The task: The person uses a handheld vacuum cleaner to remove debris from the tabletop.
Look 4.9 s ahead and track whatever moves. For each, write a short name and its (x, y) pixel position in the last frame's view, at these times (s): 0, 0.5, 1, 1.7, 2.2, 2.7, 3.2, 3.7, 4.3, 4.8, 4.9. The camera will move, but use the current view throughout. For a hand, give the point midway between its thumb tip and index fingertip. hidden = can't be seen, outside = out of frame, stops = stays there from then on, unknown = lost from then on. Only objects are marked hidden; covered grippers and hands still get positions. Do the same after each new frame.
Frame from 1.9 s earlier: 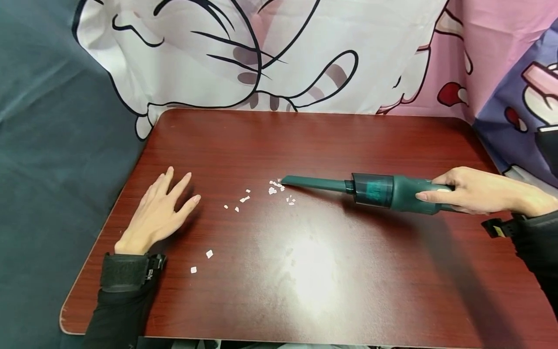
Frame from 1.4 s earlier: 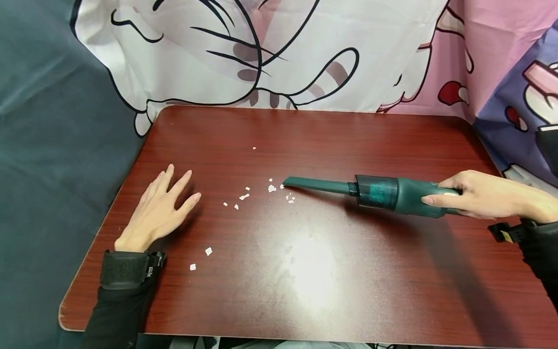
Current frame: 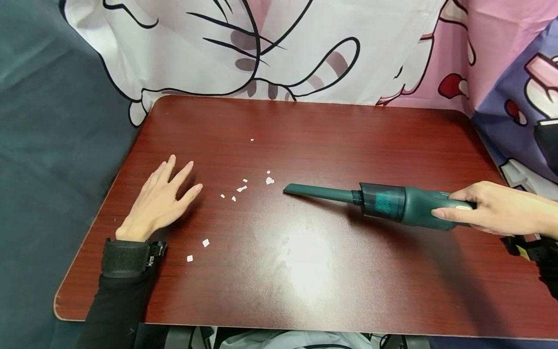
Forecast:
green handheld vacuum cleaner: (398, 204) (383, 196) (378, 195) (369, 180) (348, 158) (340, 152) (345, 150) (391, 162) (389, 160) (379, 167) (378, 164)
right hand: (436, 216) (418, 208) (414, 205) (405, 189) (376, 165) (366, 159) (372, 158) (419, 166) (417, 163) (412, 170) (410, 168)

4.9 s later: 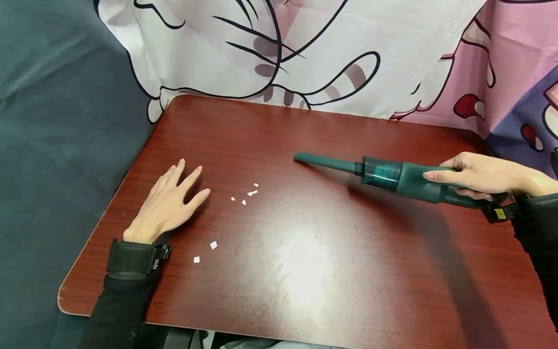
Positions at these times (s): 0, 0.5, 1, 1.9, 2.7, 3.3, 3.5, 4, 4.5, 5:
green handheld vacuum cleaner: (395, 177) (386, 179) (365, 189) (352, 199) (362, 207) (363, 213) (359, 222) (348, 231) (342, 232) (344, 234)
right hand: (427, 184) (419, 185) (400, 196) (387, 208) (397, 215) (398, 222) (397, 231) (389, 239) (381, 240) (384, 243)

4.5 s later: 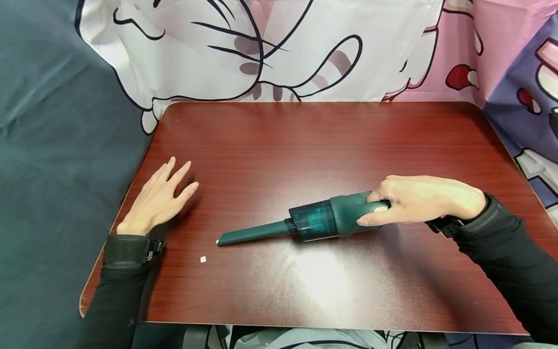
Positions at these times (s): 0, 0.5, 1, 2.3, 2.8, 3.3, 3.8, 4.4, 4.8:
green handheld vacuum cleaner: (330, 218) (332, 220) (316, 225) (381, 180) (436, 163) (455, 162) (478, 165) (499, 172) (502, 173)
right hand: (368, 222) (371, 225) (356, 228) (415, 192) (478, 187) (488, 193) (495, 196) (494, 199) (489, 202)

